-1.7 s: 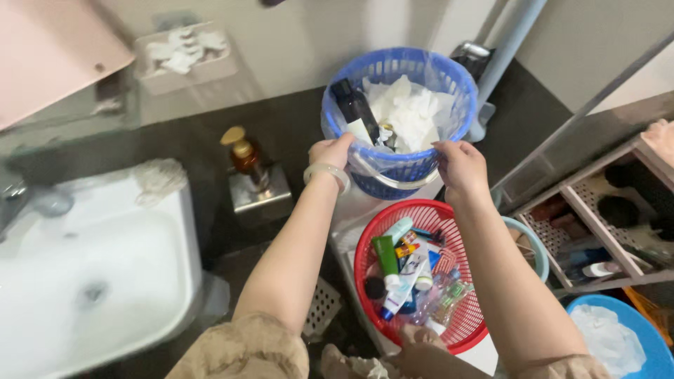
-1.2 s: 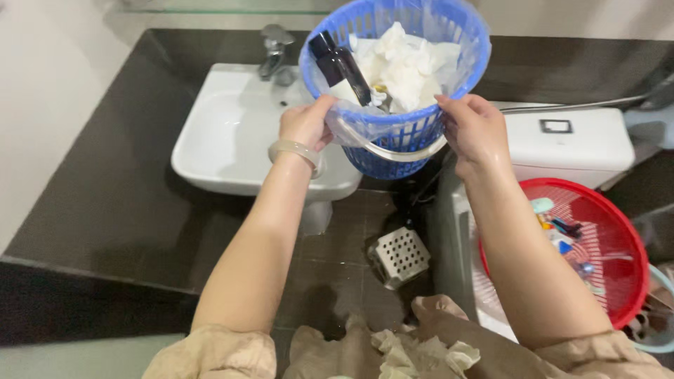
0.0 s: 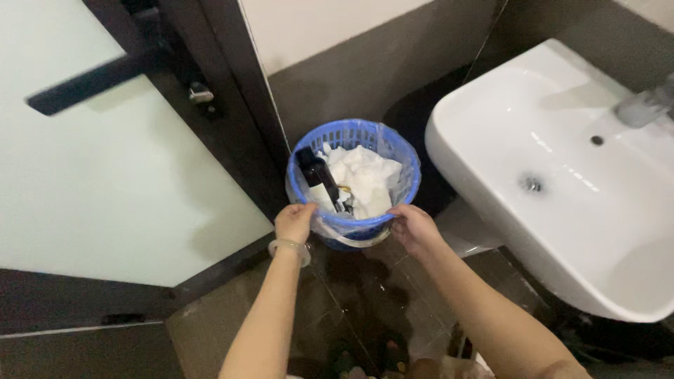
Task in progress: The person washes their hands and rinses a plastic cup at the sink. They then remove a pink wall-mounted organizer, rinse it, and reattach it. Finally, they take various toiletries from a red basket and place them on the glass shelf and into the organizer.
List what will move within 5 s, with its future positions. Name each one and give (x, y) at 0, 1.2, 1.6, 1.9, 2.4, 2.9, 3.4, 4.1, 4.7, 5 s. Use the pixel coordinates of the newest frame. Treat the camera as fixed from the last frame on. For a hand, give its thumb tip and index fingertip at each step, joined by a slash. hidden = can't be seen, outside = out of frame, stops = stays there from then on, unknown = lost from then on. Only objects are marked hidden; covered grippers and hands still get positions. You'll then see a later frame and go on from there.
blue plastic waste basket: (354, 179) (371, 222) (411, 205) (401, 201) (418, 189) (418, 189) (418, 189) hidden hidden hidden
left hand: (312, 205)/(308, 212) (342, 232)/(341, 226) (349, 230)/(335, 220) (344, 212)/(329, 206) (357, 165)/(338, 158) (496, 97)/(482, 98) (564, 151)/(578, 146) (577, 168)/(578, 178) (602, 173)/(603, 179) (622, 155)/(589, 165)
right hand: (392, 208)/(392, 207) (388, 252)/(387, 250) (419, 230)/(416, 233) (383, 226)/(391, 231) (369, 192)/(367, 197) (603, 137)/(575, 148) outside (612, 149)/(599, 149) outside outside

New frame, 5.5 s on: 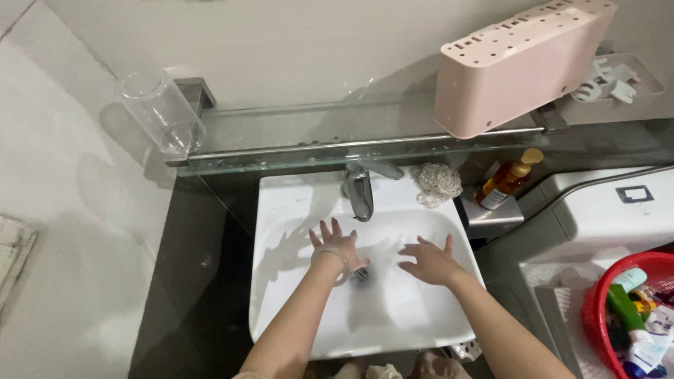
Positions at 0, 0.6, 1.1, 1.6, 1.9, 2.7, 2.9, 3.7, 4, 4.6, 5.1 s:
pink plastic organizer: (521, 68) (521, 68) (521, 68) (515, 83) (558, 58) (646, 244) (659, 243) (647, 248) (654, 222) (647, 257) outside
left hand: (364, 266)/(350, 234) (416, 239)/(403, 220) (516, 189)/(505, 167) (517, 90)/(479, 20) (533, 94)/(523, 6) (612, 246)/outside (629, 221)/(667, 207) (646, 203)/(668, 183) (639, 198)/(654, 174) (621, 238)/(633, 183) (587, 192)/(584, 155)
right hand: (401, 268)/(400, 254) (425, 253)/(425, 243) (470, 251)/(467, 223) (489, 225)/(476, 207) (535, 169)/(527, 144) (626, 269)/outside (659, 263)/outside (673, 256)/outside outside/(666, 236) (632, 277)/(673, 222) outside/(660, 221)

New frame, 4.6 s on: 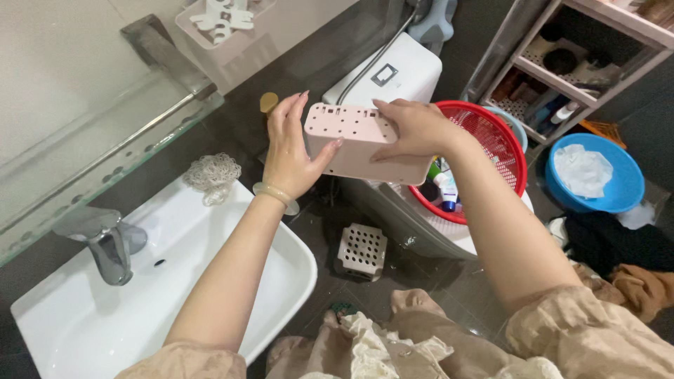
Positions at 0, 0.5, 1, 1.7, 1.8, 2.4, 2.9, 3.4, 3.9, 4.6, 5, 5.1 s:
pink plastic organizer: (366, 142) (371, 73) (363, 114) (323, 157) (306, 167) (161, 322) outside outside (64, 356) (162, 226) (201, 153) (199, 126)
left hand: (334, 143)/(303, 94) (282, 123)/(251, 93) (308, 137)/(280, 106) (288, 159)/(278, 138) (262, 182)/(256, 169) (104, 371)/(112, 333) outside outside outside/(8, 355) (105, 295)/outside (241, 199)/(155, 186) (248, 173)/(150, 158)
right hand: (374, 161)/(378, 96) (395, 89)/(378, 97) (371, 110)/(377, 85) (336, 152)/(331, 120) (322, 170)/(317, 127) (161, 322)/(155, 278) outside outside (68, 340)/(35, 301) (210, 210)/(200, 200) (273, 156)/(248, 141) (276, 136)/(249, 113)

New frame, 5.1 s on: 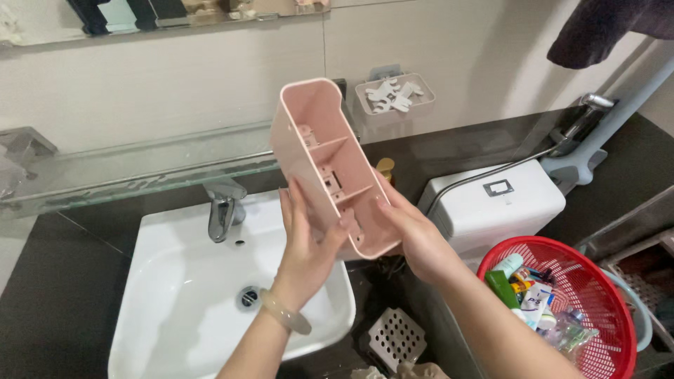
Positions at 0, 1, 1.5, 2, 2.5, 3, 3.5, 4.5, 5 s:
pink plastic organizer: (333, 168) (283, 114) (321, 112) (447, 165) (476, 201) (468, 206) (467, 211) (474, 215) (472, 214)
white plastic toothbrush clip: hidden (391, 101) (438, 122) (501, 209) (545, 243) (529, 255) (533, 268) (534, 260) (545, 231)
left hand: (348, 217)/(289, 174) (318, 170)/(232, 132) (316, 164)/(256, 132) (421, 195)/(386, 161) (451, 205)/(429, 184) (436, 204)/(426, 187) (430, 201)/(429, 190) (437, 203)/(437, 194) (440, 197)/(446, 201)
right hand: (382, 201)/(369, 174) (386, 109)/(395, 91) (455, 131)/(448, 113) (511, 222)/(514, 208) (541, 249)/(548, 246) (535, 264)/(538, 250) (541, 280)/(536, 262) (543, 265)/(534, 250) (546, 241)/(544, 235)

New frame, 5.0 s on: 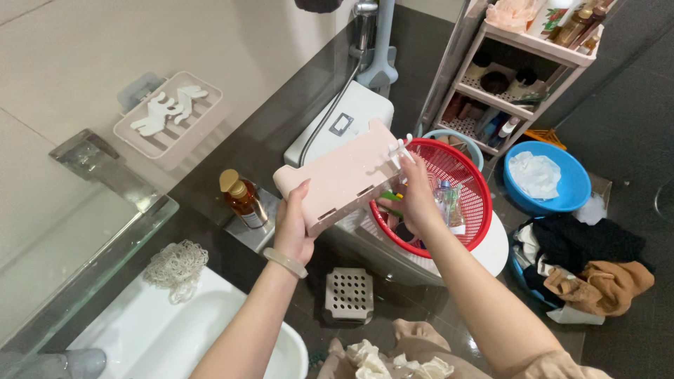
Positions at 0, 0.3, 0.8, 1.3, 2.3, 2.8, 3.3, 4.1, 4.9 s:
pink plastic organizer: (339, 177) (333, 174) (288, 175) (250, 187) (265, 178) (294, 173) (294, 178) (303, 157) (297, 156)
white plastic toothbrush clip: (400, 151) (390, 148) (337, 164) hidden hidden hidden (345, 150) (352, 124) (350, 125)
white plastic toothbrush clip: (153, 115) (153, 115) (153, 115) (168, 115) (315, 146) (337, 181) (329, 177) (324, 158) (342, 151)
left hand: (302, 184)/(311, 177) (296, 185)/(307, 178) (282, 192)/(243, 179) (244, 204)/(212, 187) (248, 199)/(232, 183) (268, 189)/(266, 177) (269, 189)/(274, 181) (275, 179)/(284, 169) (271, 176)/(276, 166)
right hand: (405, 161)/(401, 152) (395, 153)/(396, 146) (322, 106)/(315, 93) (187, 129)/(169, 101) (319, 152)/(315, 145) (351, 185)/(334, 164) (344, 181)/(332, 172) (329, 165)/(372, 140) (352, 151)/(345, 154)

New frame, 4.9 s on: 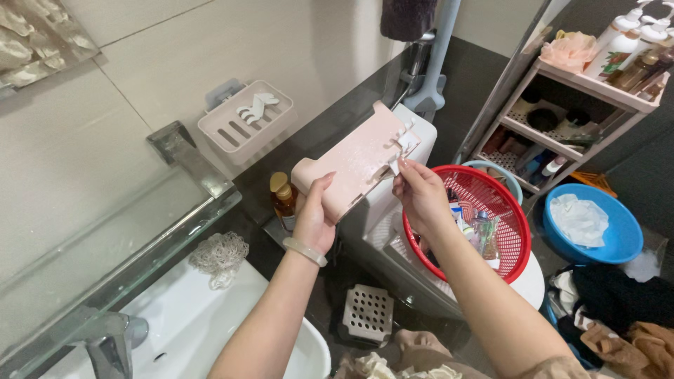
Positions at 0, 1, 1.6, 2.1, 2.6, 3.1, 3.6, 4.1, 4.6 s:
pink plastic organizer: (353, 161) (350, 159) (295, 183) (289, 191) (303, 176) (338, 172) (348, 170) (341, 161) (329, 148)
white plastic toothbrush clip: (406, 138) (403, 131) hidden hidden hidden (386, 150) (400, 149) (388, 143) (375, 129)
white plastic toothbrush clip: (394, 162) (376, 160) (332, 188) (327, 195) (347, 181) (368, 167) (376, 168) (375, 169) (366, 156)
white plastic toothbrush clip: (257, 106) (257, 106) (257, 106) (250, 106) (327, 161) (370, 199) (369, 216) (381, 194) (371, 198)
left hand: (328, 177)/(330, 169) (324, 181)/(326, 173) (300, 202)/(260, 191) (293, 203)/(255, 187) (296, 185)/(280, 184) (325, 178)/(327, 174) (329, 177)/(336, 173) (340, 174)/(307, 169) (344, 179)/(293, 176)
right hand: (403, 164)/(396, 165) (384, 157)/(380, 155) (307, 127)/(305, 112) (263, 116)/(251, 102) (328, 168)/(325, 151) (367, 212)/(361, 197) (366, 225)/(359, 203) (395, 183)/(388, 181) (388, 182)/(385, 184)

